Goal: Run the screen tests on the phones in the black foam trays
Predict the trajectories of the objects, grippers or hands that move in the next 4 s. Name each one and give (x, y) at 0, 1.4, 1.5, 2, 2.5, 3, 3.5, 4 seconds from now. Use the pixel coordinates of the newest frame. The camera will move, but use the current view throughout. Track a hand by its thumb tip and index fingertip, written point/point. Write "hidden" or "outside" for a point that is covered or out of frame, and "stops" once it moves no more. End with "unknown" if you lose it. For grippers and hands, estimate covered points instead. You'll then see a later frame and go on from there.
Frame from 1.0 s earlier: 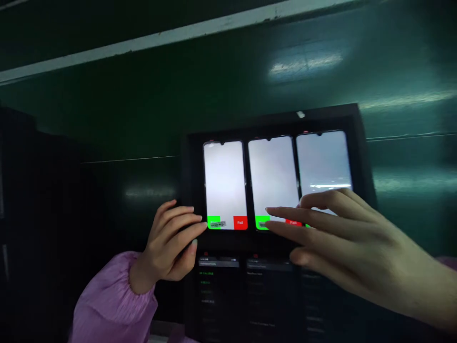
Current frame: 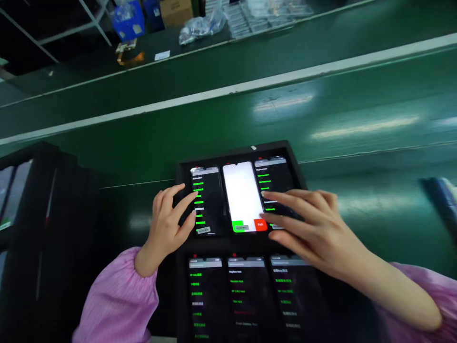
left hand: (191, 210)/(196, 194) (186, 321)/(192, 295) (174, 336)/(171, 306) (182, 335)/(188, 306) outside (175, 337)/(178, 309) (184, 330)/(187, 300) (190, 315)/(192, 284)
right hand: (269, 226)/(260, 218) (305, 336)/(280, 311) outside outside/(258, 313) outside outside outside outside

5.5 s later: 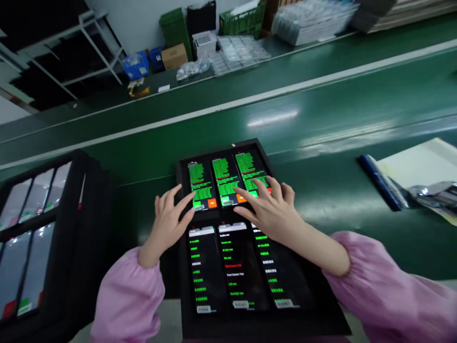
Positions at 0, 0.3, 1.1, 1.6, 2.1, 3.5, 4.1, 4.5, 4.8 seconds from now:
left hand: (191, 205)/(194, 191) (185, 200)/(190, 188) (188, 303)/(202, 284) (182, 298)/(192, 277) (195, 242)/(200, 229) (191, 276)/(194, 254) (190, 299)/(196, 278) (198, 311)/(205, 287) (197, 310)/(206, 285)
right hand: (237, 204)/(236, 187) (227, 200)/(222, 189) (263, 310)/(250, 272) (244, 254)/(237, 231) (238, 248)/(237, 227) (302, 296)/(293, 280) (304, 294)/(290, 275) (303, 291)/(292, 281) (303, 289)/(294, 280)

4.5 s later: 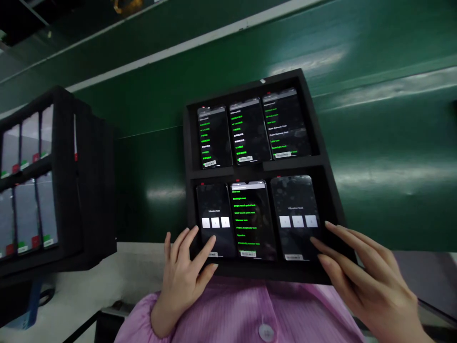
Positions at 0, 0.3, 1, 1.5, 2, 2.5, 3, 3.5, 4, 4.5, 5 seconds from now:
left hand: (207, 256)/(214, 238) (205, 255)/(215, 237) (206, 254)/(215, 239) (207, 253)/(214, 239) (189, 198)/(191, 179) (196, 128)/(204, 127) (197, 159)/(206, 153) (197, 156)/(205, 147) (201, 159)/(209, 154) (200, 162)/(209, 154) (198, 164)/(209, 154)
right hand: (321, 251)/(311, 241) (322, 249)/(315, 240) (300, 243)/(294, 225) (273, 257)/(266, 242) (269, 255)/(264, 241) (273, 255)/(263, 240) (271, 255)/(261, 239) (272, 255)/(262, 239) (267, 228)/(260, 212) (294, 95)/(283, 99) (308, 133)/(292, 130)

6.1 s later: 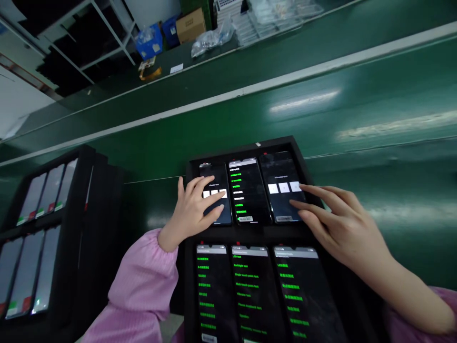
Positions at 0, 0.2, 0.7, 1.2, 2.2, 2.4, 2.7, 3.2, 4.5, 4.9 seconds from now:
left hand: (218, 204)/(223, 194) (230, 213)/(239, 201) (226, 182)/(236, 174) (229, 207)/(241, 196) (253, 224)/(248, 203) (255, 227)/(252, 215) (255, 224)/(251, 216) (253, 222)/(248, 206) (251, 228)/(250, 215) (190, 169)/(198, 170)
right hand: (301, 210)/(291, 202) (299, 210)/(292, 202) (299, 209)/(292, 201) (299, 209)/(292, 201) (206, 191)/(214, 194) (210, 172)/(213, 175) (208, 191)/(214, 196) (208, 180)/(211, 185) (255, 194)/(247, 194) (294, 194)/(275, 192)

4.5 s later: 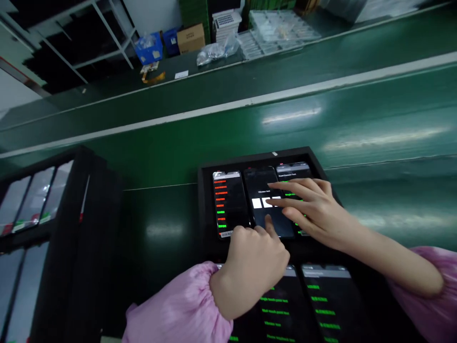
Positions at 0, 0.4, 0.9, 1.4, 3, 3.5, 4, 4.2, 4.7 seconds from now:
left hand: (272, 243)/(268, 228) (207, 177)/(214, 178) (209, 168)/(216, 174) (223, 187)/(214, 172) unknown
right hand: (281, 207)/(266, 205) (326, 208)/(300, 204) (324, 218)/(296, 208) (303, 219)/(285, 207) (393, 315)/(360, 283) (396, 284)/(361, 260) (352, 243)/(320, 225) (344, 243)/(320, 225) (397, 271)/(361, 250)

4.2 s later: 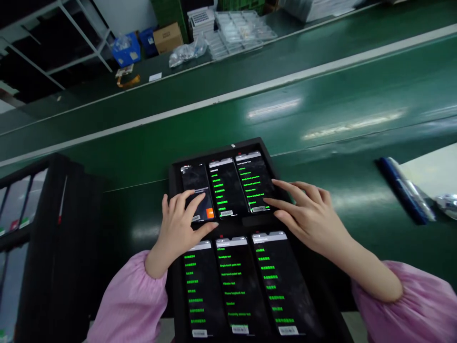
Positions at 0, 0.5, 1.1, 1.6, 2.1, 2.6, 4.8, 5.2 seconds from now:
black smartphone: (203, 289) (203, 289) (203, 289) (203, 289) (203, 289) (203, 289) (145, 320) (195, 293)
black smartphone: (282, 282) (282, 282) (282, 282) (282, 282) (282, 282) (282, 282) (291, 278) (292, 279)
left hand: (215, 222)/(204, 196) (226, 232)/(218, 205) (203, 254)/(197, 224) (194, 332)/(187, 305) outside/(182, 318) outside/(179, 313) (135, 262)/(143, 233) (193, 256)/(195, 243)
right hand: (276, 211)/(265, 201) (310, 226)/(288, 215) (329, 268)/(298, 251) outside/(291, 313) outside/(280, 330) outside/(243, 315) (270, 246)/(262, 232) (254, 246)/(260, 233)

